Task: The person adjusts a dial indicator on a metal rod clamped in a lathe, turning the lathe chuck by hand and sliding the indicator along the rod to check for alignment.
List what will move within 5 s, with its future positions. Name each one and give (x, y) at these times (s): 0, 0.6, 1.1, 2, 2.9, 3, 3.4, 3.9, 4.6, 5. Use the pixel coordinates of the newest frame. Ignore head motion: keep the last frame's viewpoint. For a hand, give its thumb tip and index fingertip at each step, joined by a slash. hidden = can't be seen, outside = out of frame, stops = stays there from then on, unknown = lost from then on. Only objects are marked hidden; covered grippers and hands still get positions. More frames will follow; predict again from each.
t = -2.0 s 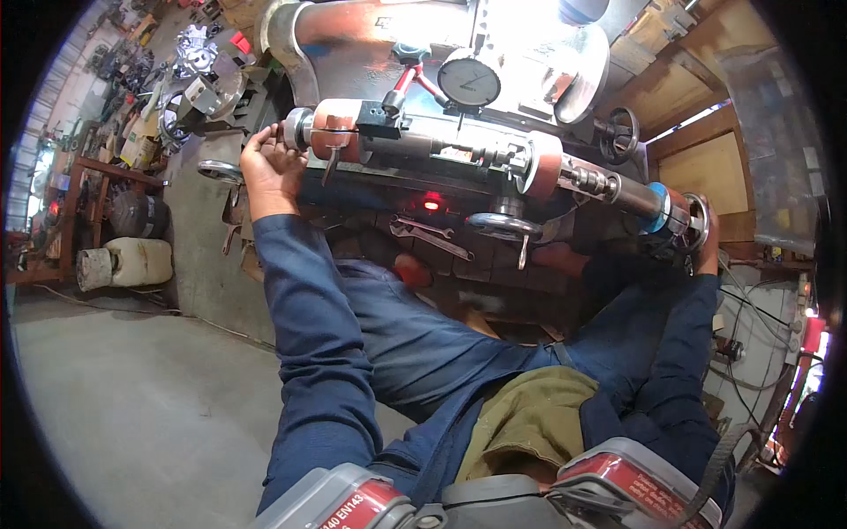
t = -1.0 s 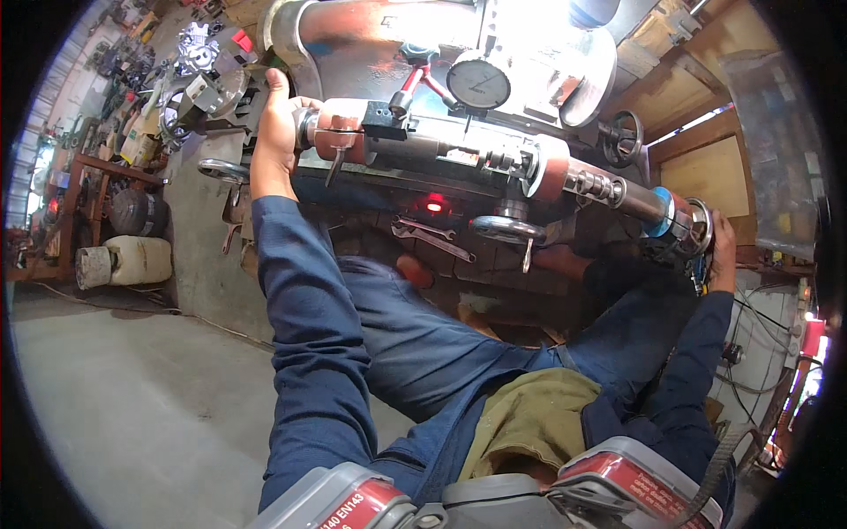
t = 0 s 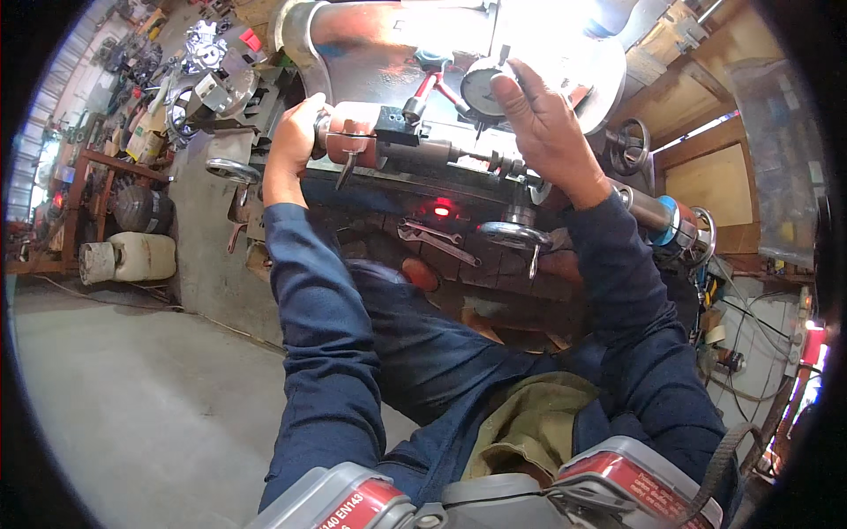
left hand: (315, 97)/(331, 109) (315, 97)/(331, 112) (314, 97)/(331, 109) (428, 142)/(397, 104) (434, 140)/(397, 100) (434, 141)/(399, 100) (429, 140)/(397, 102) (427, 140)/(397, 104) (438, 139)/(403, 101) (432, 133)/(394, 104)
right hand: (498, 83)/(498, 67) (486, 114)/(495, 90) (486, 125)/(500, 101) (483, 124)/(493, 112) (502, 145)/(503, 113) (496, 144)/(502, 114) (494, 128)/(500, 114) (497, 127)/(504, 116) (741, 235)/(743, 223) (530, 127)/(534, 109)

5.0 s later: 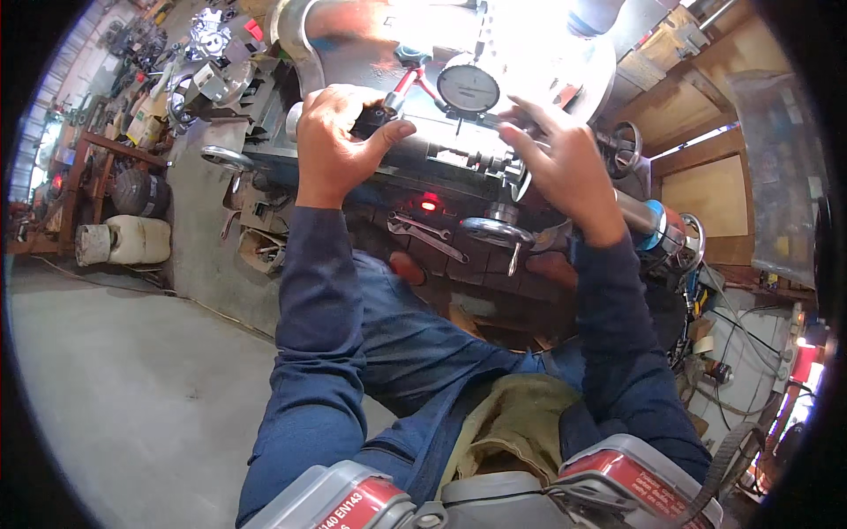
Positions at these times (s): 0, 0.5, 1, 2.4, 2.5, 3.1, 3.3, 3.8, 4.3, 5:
lobed metal rod (camshaft): (512, 169) (512, 169) (512, 169) (512, 169) (512, 169) (520, 171) (518, 171) (516, 171) (519, 175) (494, 162)
left hand: (414, 128)/(379, 99) (419, 131)/(381, 101) (417, 128)/(382, 100) (332, 102)/(321, 95) (306, 99)/(302, 96) (275, 93)/(305, 92) (264, 98)/(295, 95) (266, 65)/(315, 92) (311, 84)/(325, 111) (296, 104)/(311, 105)
right hand: (512, 125)/(519, 107) (488, 126)/(490, 127) (482, 126)/(496, 119) (657, 172)/(660, 148) (691, 189)/(694, 167) (685, 244)/(684, 234) (689, 270)/(689, 264) (688, 238)/(683, 231) (704, 248)/(700, 244) (483, 177)/(497, 147)

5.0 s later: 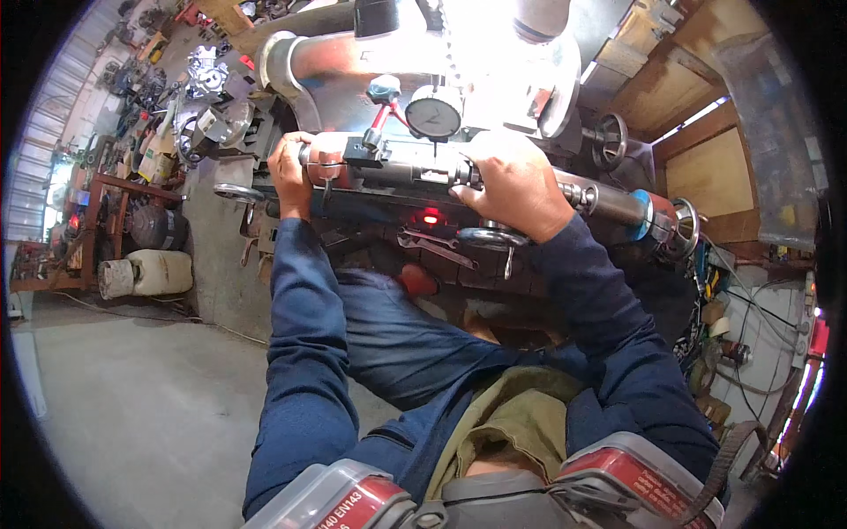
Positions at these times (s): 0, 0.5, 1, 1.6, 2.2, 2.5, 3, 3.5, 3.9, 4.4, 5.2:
lobed metal rod (camshaft): (471, 176) (466, 174) (466, 174) (466, 172) (467, 174) (477, 175) (494, 180) stops
left hand: (293, 142)/(307, 140) (410, 176)/(405, 161) (417, 174)/(416, 165) (420, 169)/(420, 165) (303, 157)/(307, 135) (302, 127)/(312, 138) (304, 134)/(309, 132) (263, 146)/(273, 146) (269, 149)/(274, 149) (269, 147)/(274, 148) (251, 111)/(307, 125)
right hand: (466, 190)/(476, 160) (471, 188)/(477, 164) (472, 188)/(478, 166) (471, 190)/(479, 166) (471, 187)/(479, 166) (480, 187)/(483, 150) (724, 217)/(726, 204) (704, 209)/(695, 206) (686, 229)/(677, 225) (706, 245)/(697, 240) (683, 234)/(681, 225)

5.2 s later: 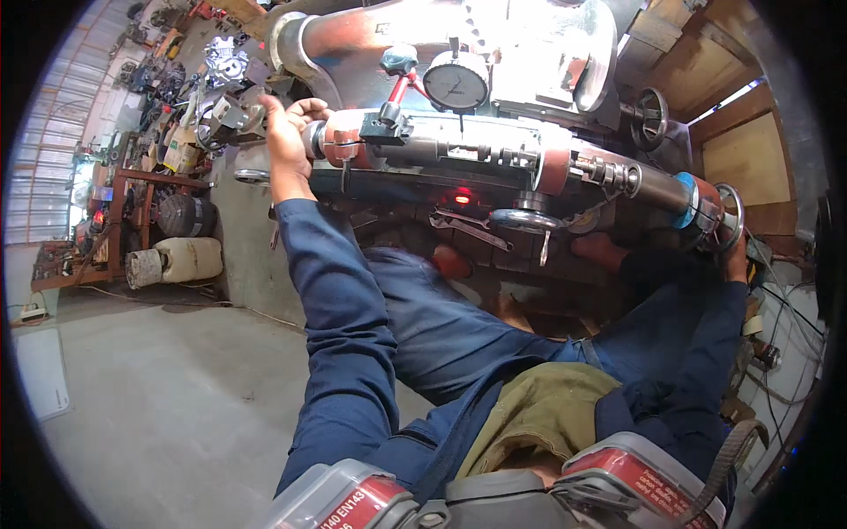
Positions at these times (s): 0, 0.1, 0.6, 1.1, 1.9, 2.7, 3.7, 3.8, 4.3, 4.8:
lobed metal rod (camshaft): (527, 160) (529, 160) (523, 163) (493, 151) (494, 153) (512, 158) (523, 161) stops
left hand: (265, 94)/(327, 104) (294, 89)/(345, 111) (313, 118)/(327, 122) (308, 122)/(312, 116) (442, 148)/(439, 138) (319, 112)/(339, 115) (289, 131)/(295, 133) (290, 130)/(295, 131) (288, 130)/(297, 127) (285, 118)/(306, 117)
right hand: (723, 223)/(720, 213) (722, 228)/(718, 218) (715, 179)/(718, 159) (500, 167)/(511, 144) (503, 170)/(508, 144) (517, 172)/(523, 126) (720, 238)/(719, 231) (721, 241)/(721, 234) (748, 210)/(742, 204) (730, 205)/(722, 196)

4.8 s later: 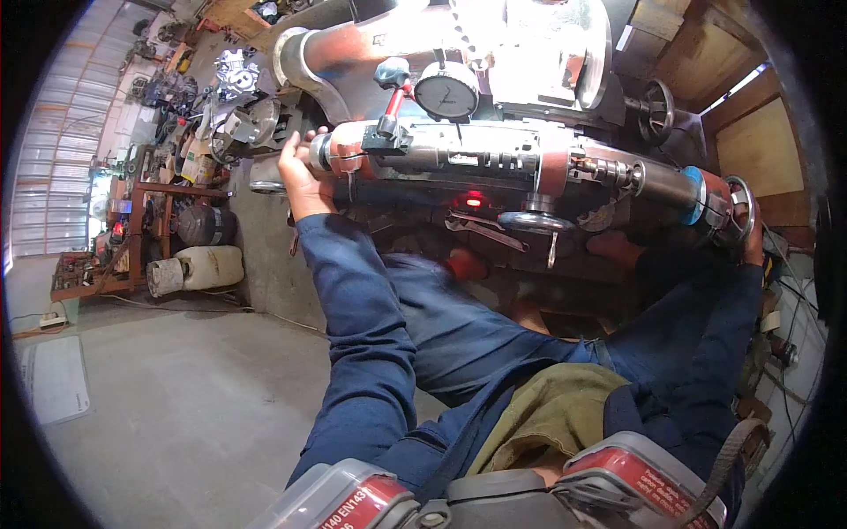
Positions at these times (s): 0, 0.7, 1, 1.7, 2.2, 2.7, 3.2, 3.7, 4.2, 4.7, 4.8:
lobed metal rod (camshaft): (528, 163) (529, 163) (526, 164) (489, 158) (489, 158) (488, 156) (490, 156) (488, 157) (527, 164) (531, 161) (533, 161)
left hand: (293, 132)/(314, 130) (328, 117)/(348, 129) (322, 131)/(334, 135) (400, 168)/(394, 147) (446, 162)/(443, 149) (446, 158)/(442, 153) (440, 156)/(442, 150) (386, 164)/(372, 138) (320, 134)/(336, 134) (322, 131)/(329, 129) (315, 128)/(325, 128)
right hand: (743, 197)/(734, 188) (759, 223)/(761, 215) (674, 173)/(685, 136) (505, 175)/(512, 153) (504, 175)/(509, 150) (510, 168)/(512, 155) (510, 165)/(512, 154) (504, 174)/(508, 150) (649, 197)/(665, 145) (767, 216)/(762, 210) (765, 223)/(757, 213)

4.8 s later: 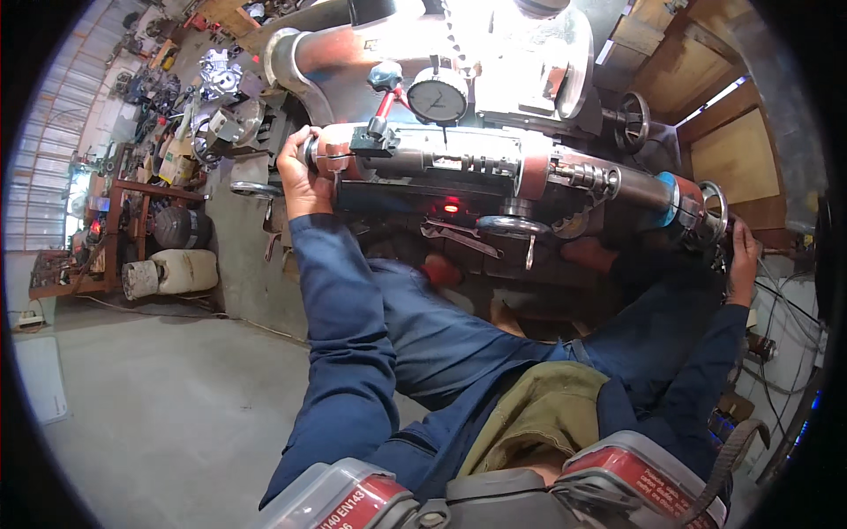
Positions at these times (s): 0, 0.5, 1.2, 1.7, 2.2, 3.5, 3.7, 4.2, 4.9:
lobed metal rod (camshaft): (511, 167) (507, 166) (506, 168) (506, 166) (505, 169) (481, 163) (481, 163) (481, 164) (506, 170)
left hand: (298, 130)/(309, 130) (274, 150)/(284, 148) (275, 149)/(282, 147) (274, 106)/(316, 129) (303, 135)/(314, 138) (433, 155)/(426, 148) (438, 150)/(425, 144) (286, 136)/(314, 129) (309, 132)/(313, 125)
right hand: (737, 224)/(729, 215) (733, 197)/(723, 195) (705, 228)/(702, 218) (733, 203)/(725, 198) (642, 155)/(653, 128) (485, 176)/(488, 146) (486, 176)/(486, 145) (488, 180)/(489, 147) (748, 214)/(752, 203)

